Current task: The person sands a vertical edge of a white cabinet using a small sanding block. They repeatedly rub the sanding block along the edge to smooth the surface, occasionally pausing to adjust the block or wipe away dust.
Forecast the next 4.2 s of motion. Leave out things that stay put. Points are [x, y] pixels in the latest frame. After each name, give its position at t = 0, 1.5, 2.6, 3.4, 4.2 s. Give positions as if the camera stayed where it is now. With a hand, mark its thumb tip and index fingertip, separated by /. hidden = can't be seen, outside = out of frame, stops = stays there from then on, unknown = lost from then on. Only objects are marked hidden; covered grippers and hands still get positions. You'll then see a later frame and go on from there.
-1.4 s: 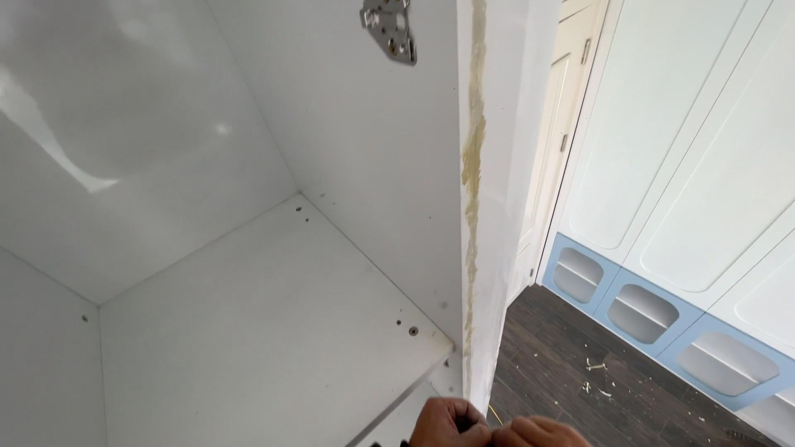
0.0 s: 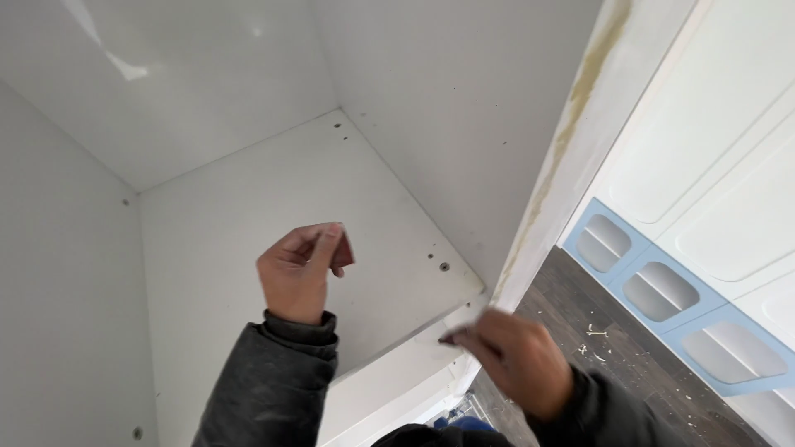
red sandpaper piece: [342, 247] [417, 281] [449, 284] [473, 282] [500, 243]
frayed red sandpaper piece: [450, 339] [333, 269] [333, 269] [333, 269] hidden
left hand: [337, 227]/[343, 238] [403, 266]/[414, 272] [439, 271]/[445, 280] [452, 285]/[462, 286] [502, 243]/[488, 225]
right hand: [452, 343]/[477, 355] [491, 257]/[535, 188] [460, 345]/[482, 303] [488, 311]/[479, 296] [486, 255]/[514, 230]

